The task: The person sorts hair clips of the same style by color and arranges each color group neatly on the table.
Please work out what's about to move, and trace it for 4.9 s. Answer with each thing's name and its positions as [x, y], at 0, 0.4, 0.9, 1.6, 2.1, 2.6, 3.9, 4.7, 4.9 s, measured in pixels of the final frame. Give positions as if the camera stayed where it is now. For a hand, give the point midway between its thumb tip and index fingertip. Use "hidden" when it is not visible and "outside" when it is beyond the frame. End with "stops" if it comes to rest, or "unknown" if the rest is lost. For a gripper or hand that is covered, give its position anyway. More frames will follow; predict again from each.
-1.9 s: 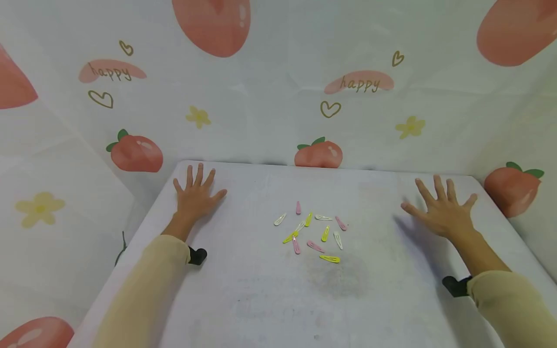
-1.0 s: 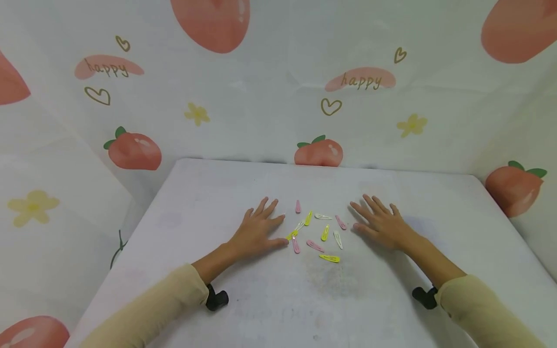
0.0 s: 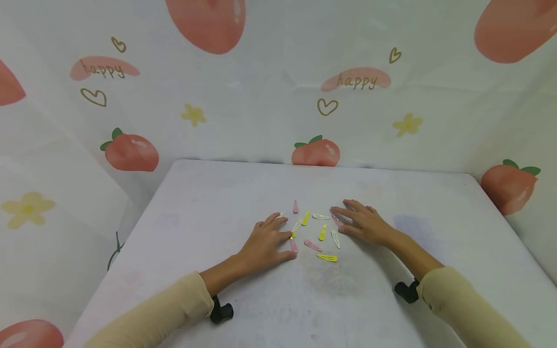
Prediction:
pink hair clip: [293, 246] [294, 245] [290, 244] [243, 227] [238, 229] stops
pink hair clip: [337, 222] [337, 222] [339, 223] [339, 223] [330, 219] [321, 216] [250, 228] stops
left hand: [293, 247] [293, 246] [289, 244] [240, 227] [235, 230] stops

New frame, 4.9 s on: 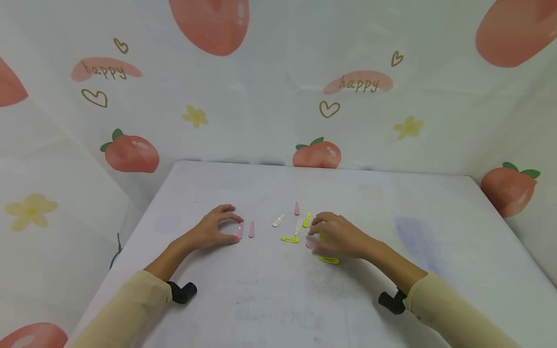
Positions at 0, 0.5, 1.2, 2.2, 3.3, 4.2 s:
pink hair clip: [311, 246] [312, 248] [315, 250] [311, 248] [262, 229] [259, 230]
right hand: [308, 245] [313, 249] [315, 246] [309, 249] [258, 230] [289, 210]

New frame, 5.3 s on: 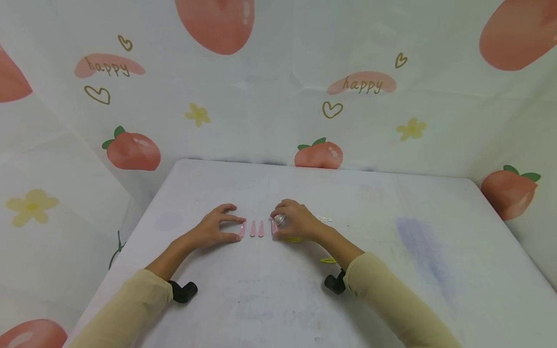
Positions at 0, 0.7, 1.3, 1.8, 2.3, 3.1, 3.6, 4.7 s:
left hand: [238, 231] [238, 232] [238, 232] [238, 232] [238, 232] [239, 231] [242, 228] [281, 222]
right hand: [270, 228] [265, 232] [291, 226] [328, 238] [340, 243] [341, 247] [336, 245] [336, 245]

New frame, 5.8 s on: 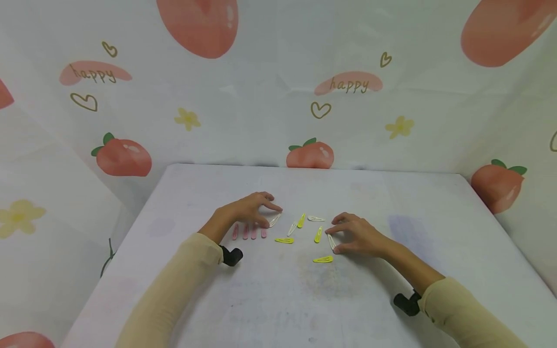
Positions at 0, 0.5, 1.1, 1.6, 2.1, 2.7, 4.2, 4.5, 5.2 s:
white hair clip: [274, 219] [274, 218] [275, 219] [275, 220] [271, 220] [237, 252] [233, 256] stops
white hair clip: [332, 243] [331, 243] [331, 242] [331, 243] [330, 243] [331, 243] [257, 252] [244, 256] [242, 256]
left hand: [272, 220] [274, 219] [272, 221] [272, 223] [270, 224] [235, 256] [230, 260] stops
right hand: [328, 244] [328, 245] [328, 245] [329, 245] [328, 244] [327, 245] [252, 256] [240, 261] [245, 252]

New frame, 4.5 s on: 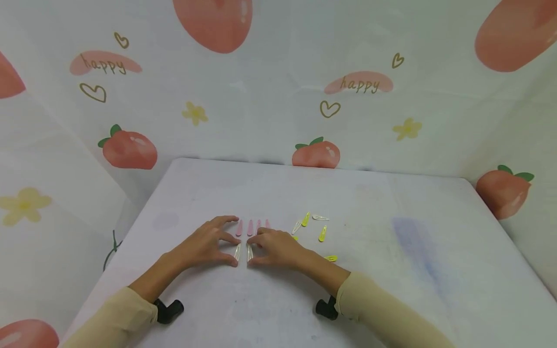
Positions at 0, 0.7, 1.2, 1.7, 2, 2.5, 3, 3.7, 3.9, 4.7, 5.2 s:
white hair clip: [296, 227] [296, 227] [296, 227] [294, 228] [296, 225] [297, 227] [295, 226] [260, 251] stops
right hand: [245, 257] [251, 249] [293, 227] [298, 231] [297, 235] [292, 228] [290, 229] [254, 255] [253, 255] [313, 229] [327, 230]

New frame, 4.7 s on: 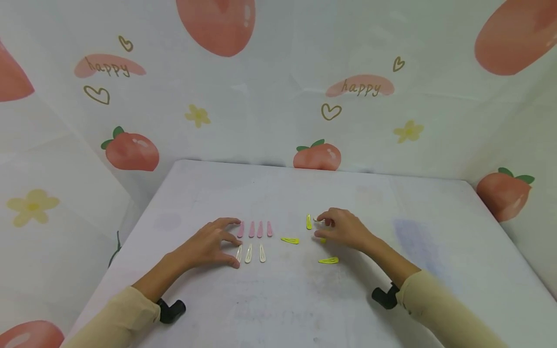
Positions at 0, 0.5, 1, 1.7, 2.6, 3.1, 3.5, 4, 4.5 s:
white hair clip: [318, 219] [322, 220] [322, 219] [322, 219] [320, 218] [284, 243] [271, 253] stops
right hand: [314, 231] [328, 232] [321, 224] [319, 224] [315, 222] [280, 247] [266, 257] [271, 252] [312, 239]

